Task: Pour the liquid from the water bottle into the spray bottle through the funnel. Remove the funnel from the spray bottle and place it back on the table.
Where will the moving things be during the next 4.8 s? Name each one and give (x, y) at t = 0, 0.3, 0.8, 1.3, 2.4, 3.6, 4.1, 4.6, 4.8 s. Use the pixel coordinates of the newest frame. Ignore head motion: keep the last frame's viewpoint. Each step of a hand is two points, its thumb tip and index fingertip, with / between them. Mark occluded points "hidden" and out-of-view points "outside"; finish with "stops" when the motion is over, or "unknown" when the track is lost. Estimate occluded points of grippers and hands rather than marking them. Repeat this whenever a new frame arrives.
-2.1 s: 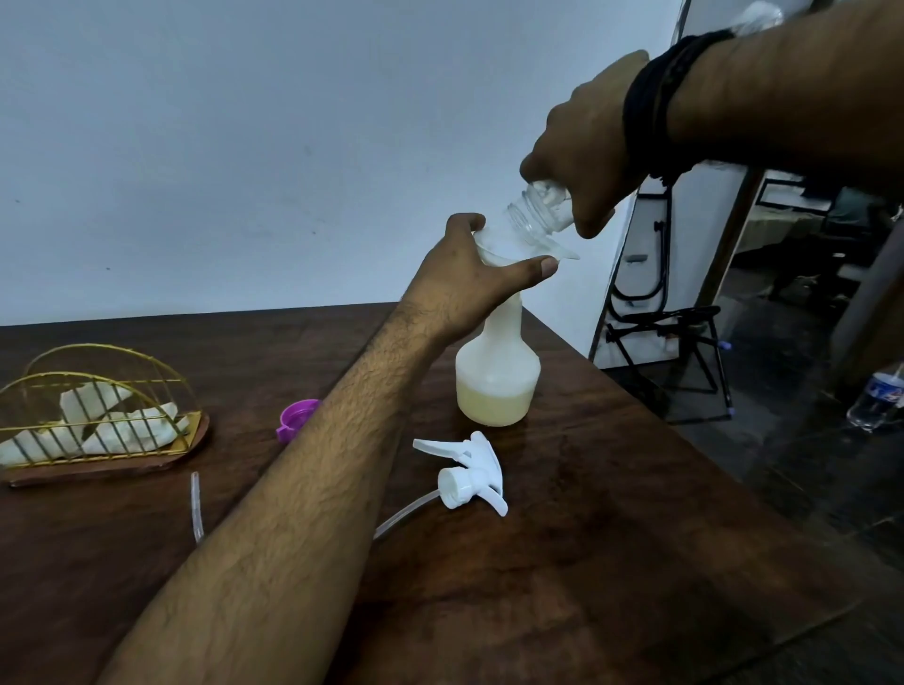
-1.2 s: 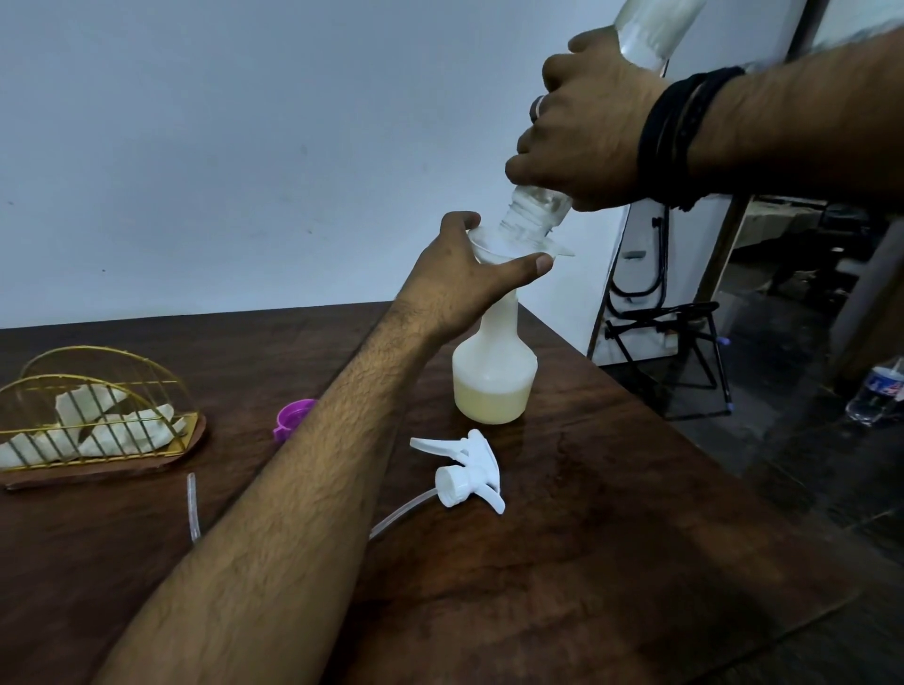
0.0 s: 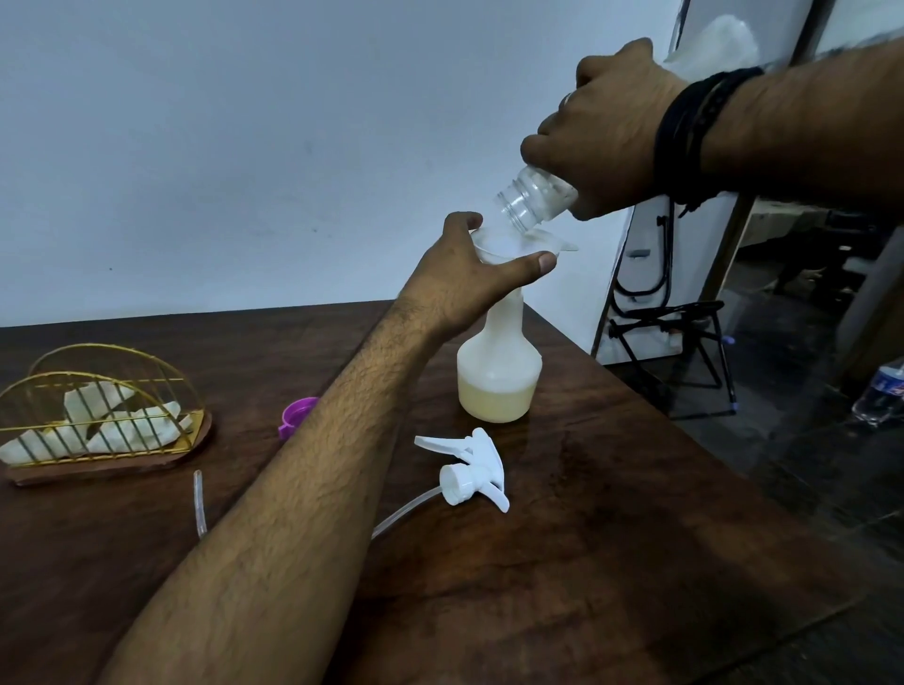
clear water bottle: (629, 120) (631, 129) (636, 128) (591, 173) (384, 326) (289, 333) stops
purple bottle cap: (298, 417) (298, 417) (298, 417) hidden (325, 415) (267, 202) (273, 209) (278, 217) (280, 219)
left hand: (551, 251)/(477, 214) (553, 250)/(477, 210) (558, 246)/(478, 201) (555, 225)/(472, 182) (343, 435)/(337, 380) (304, 202)/(261, 169) (332, 220)/(275, 211) (303, 207)/(261, 227) (305, 201)/(256, 223)
right hand: (572, 188)/(564, 151) (567, 201)/(555, 157) (570, 199)/(558, 150) (567, 201)/(560, 135) (324, 294)/(379, 245) (251, 301)/(303, 269) (251, 301)/(301, 259) (247, 305)/(300, 257) (246, 306)/(294, 256)

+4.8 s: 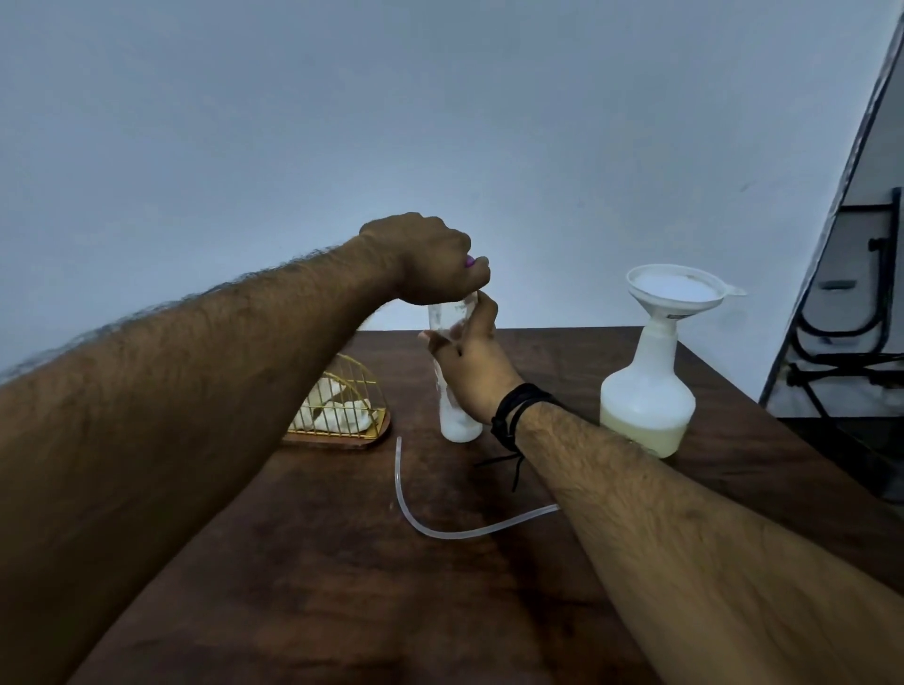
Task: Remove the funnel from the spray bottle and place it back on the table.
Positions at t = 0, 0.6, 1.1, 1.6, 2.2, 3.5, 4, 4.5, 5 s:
purple bottle cap: (465, 264) (463, 266) (460, 279) (462, 271) hidden (447, 272) stops
white plastic funnel: (674, 294) (674, 294) (674, 294) (674, 294) (674, 294) (683, 293) (687, 230) (576, 357) (564, 409)
left hand: (484, 249)/(445, 267) (492, 277)/(479, 253) (495, 257)/(443, 277) (488, 274)/(460, 270) (535, 249)/(504, 202) (682, 320)/(655, 317) (682, 260)/(665, 261) (601, 321)/(585, 309) (579, 375)/(562, 355)
right hand: (431, 330)/(467, 291) (432, 328)/(471, 292) (436, 331)/(472, 294) (429, 351)/(478, 304) (542, 351)/(562, 303) (634, 386)/(641, 359) (630, 386)/(647, 357) (640, 383)/(663, 364) (639, 381)/(665, 362)

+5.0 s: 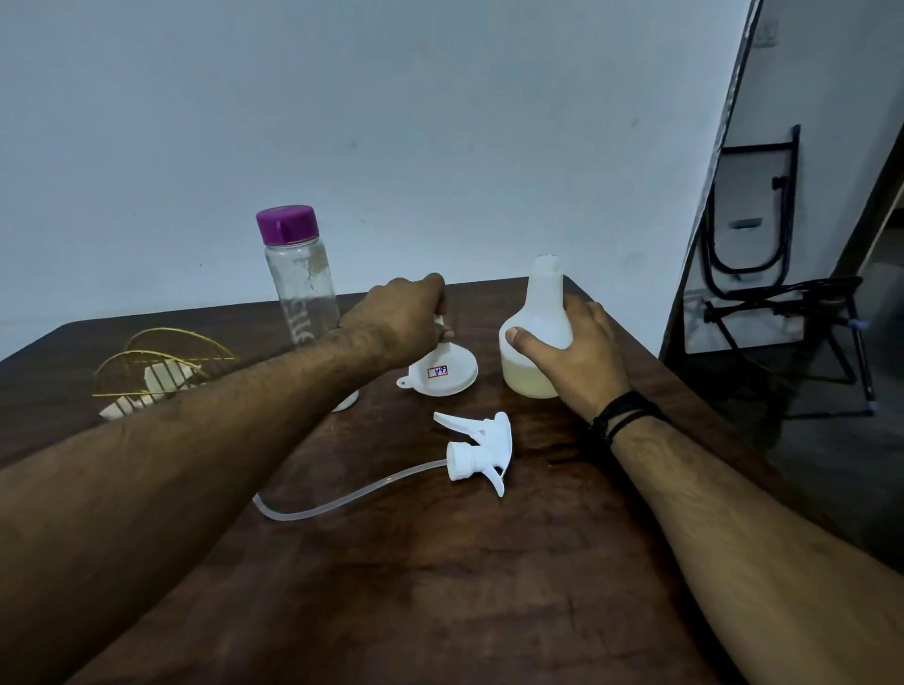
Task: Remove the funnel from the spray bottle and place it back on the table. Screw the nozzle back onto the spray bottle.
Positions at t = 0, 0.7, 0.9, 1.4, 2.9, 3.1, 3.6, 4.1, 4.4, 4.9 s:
white spray nozzle with tube: (486, 452) (486, 452) (488, 447) (512, 239) (337, 41) (389, 63) (527, 221) (538, 224) (541, 222) (546, 222)
left hand: (452, 329)/(435, 309) (502, 381)/(451, 379) (489, 486)/(448, 435) (539, 271)/(486, 298) (389, 38)/(398, 88) (427, 89)/(422, 107) (560, 250)/(539, 276) (570, 252)/(548, 270) (569, 254)/(547, 279) (581, 247)/(542, 267)
right hand: (511, 330)/(542, 307) (560, 289)/(598, 274) (635, 291)/(657, 293) (521, 434)/(527, 377) (553, 236)/(542, 236) (524, 270)/(535, 262) (522, 297)/(533, 278) stops

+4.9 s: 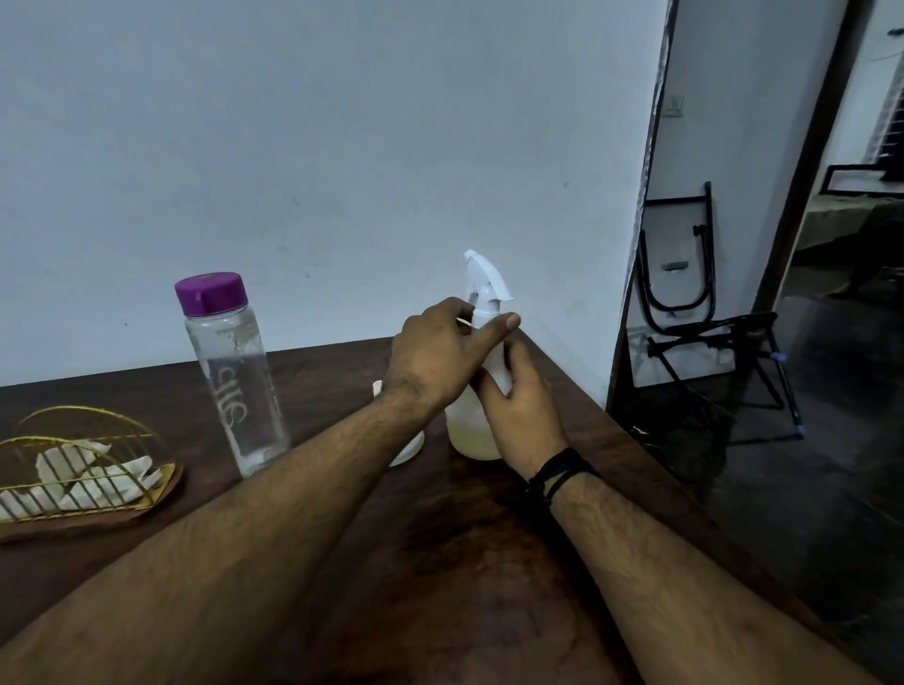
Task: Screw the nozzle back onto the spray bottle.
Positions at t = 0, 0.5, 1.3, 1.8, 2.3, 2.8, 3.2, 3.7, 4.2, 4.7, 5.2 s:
white spray nozzle with tube: (486, 282) (485, 282) (487, 283) (478, 272) (481, 282) (482, 284) (486, 284) (493, 283) (492, 283) (530, 271) (444, 232)
translucent spray bottle: (480, 400) (480, 400) (478, 402) (478, 400) (478, 400) (477, 402) (477, 403) (477, 401) (483, 399) (492, 403) (467, 373)
left hand: (517, 310)/(483, 328) (497, 307)/(506, 314) (497, 319)/(492, 314) (499, 316)/(489, 299) (505, 310)/(489, 310) (498, 320)/(480, 302) (498, 321)/(481, 305) (495, 316)/(488, 305) (502, 317)/(494, 328) (550, 311)/(533, 338) (481, 271)/(478, 287)
right hand: (468, 358)/(478, 338) (466, 355)/(477, 336) (464, 358)/(475, 340) (465, 357)/(476, 339) (469, 358)/(476, 336) (467, 356)/(476, 342) (466, 355)/(475, 336) (467, 357)/(475, 342) (440, 422)/(480, 364) (459, 426)/(489, 347) (417, 432)/(480, 345)

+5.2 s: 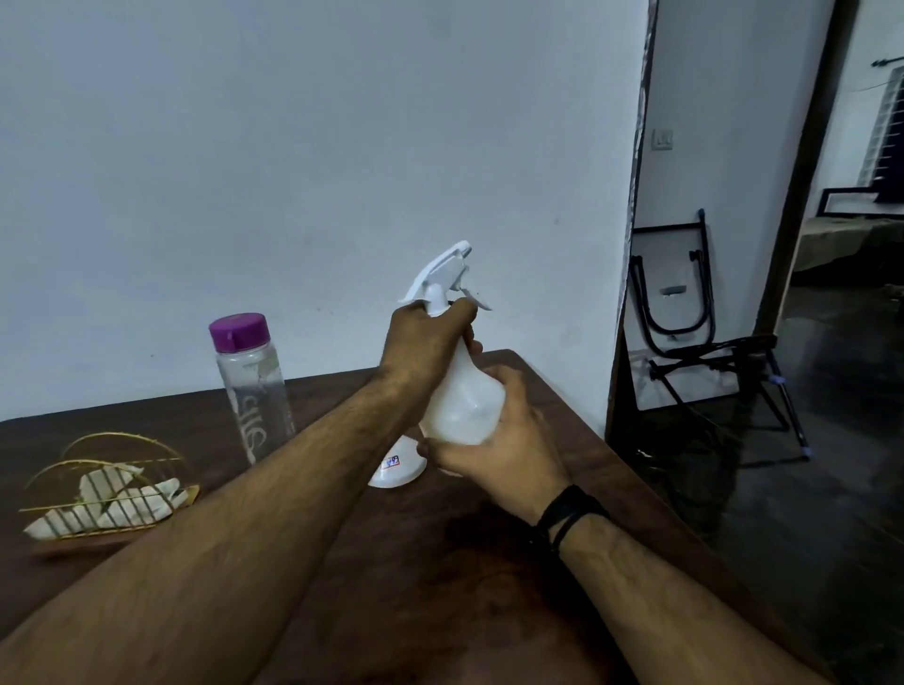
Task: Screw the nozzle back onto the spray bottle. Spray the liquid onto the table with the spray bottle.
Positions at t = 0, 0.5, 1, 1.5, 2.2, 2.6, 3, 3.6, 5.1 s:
white spray nozzle with tube: (441, 277) (433, 255) (412, 258) (423, 288) (398, 309) (375, 329) (356, 326) (364, 380) (471, 492)
translucent spray bottle: (463, 400) (429, 435) (429, 435) (436, 449) (420, 459) (408, 493) (405, 503) (441, 580) (626, 499)
left hand: (474, 309)/(471, 324) (471, 277)/(453, 318) (458, 310)/(454, 333) (446, 309)/(448, 339) (427, 336)/(435, 357) (430, 353)/(428, 375) (399, 350)/(425, 361) (434, 380)/(419, 418) (346, 504)/(340, 515)
right hand: (419, 453)/(475, 375) (411, 471)/(440, 399) (387, 480)/(447, 390) (386, 496)/(461, 407) (363, 516)/(440, 413) (411, 519)/(388, 466) (438, 521)/(398, 454) (411, 426)/(375, 395) (503, 538)/(506, 518)

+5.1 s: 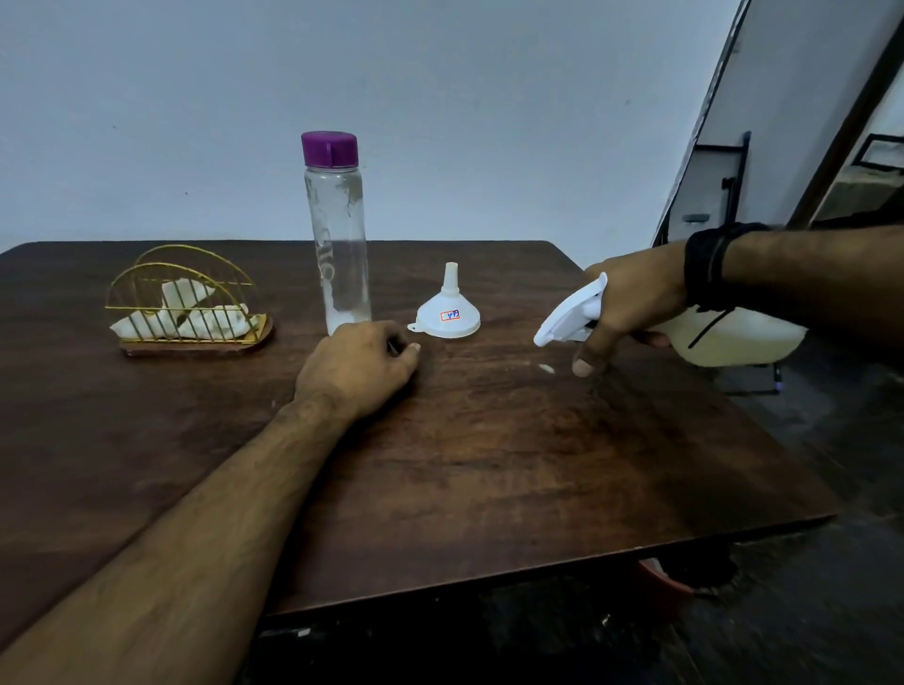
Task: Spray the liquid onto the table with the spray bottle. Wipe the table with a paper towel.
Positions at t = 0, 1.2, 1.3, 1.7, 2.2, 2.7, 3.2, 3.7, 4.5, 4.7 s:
white spray nozzle with tube: (575, 314) (606, 310) (601, 322) (572, 195) (570, 166) stops
translucent spray bottle: (727, 325) (764, 312) (762, 316) (627, 308) (546, 275) stops
left hand: (417, 338)/(408, 349) (413, 336)/(406, 345) (412, 336)/(405, 348) (417, 335)/(407, 350) (415, 330)/(405, 344) (416, 332)/(407, 346) (410, 331)/(403, 347) (277, 247)/(271, 261) (245, 247)/(193, 290) (245, 239)/(198, 284)
right hand: (573, 372)/(571, 360) (613, 364)/(644, 351) (609, 369)/(640, 351) (541, 252)/(537, 242) (537, 161)/(536, 172) (540, 218)/(580, 197) (503, 359)/(511, 309) (408, 427)/(381, 384) (405, 424)/(375, 369) (406, 421)/(372, 367)

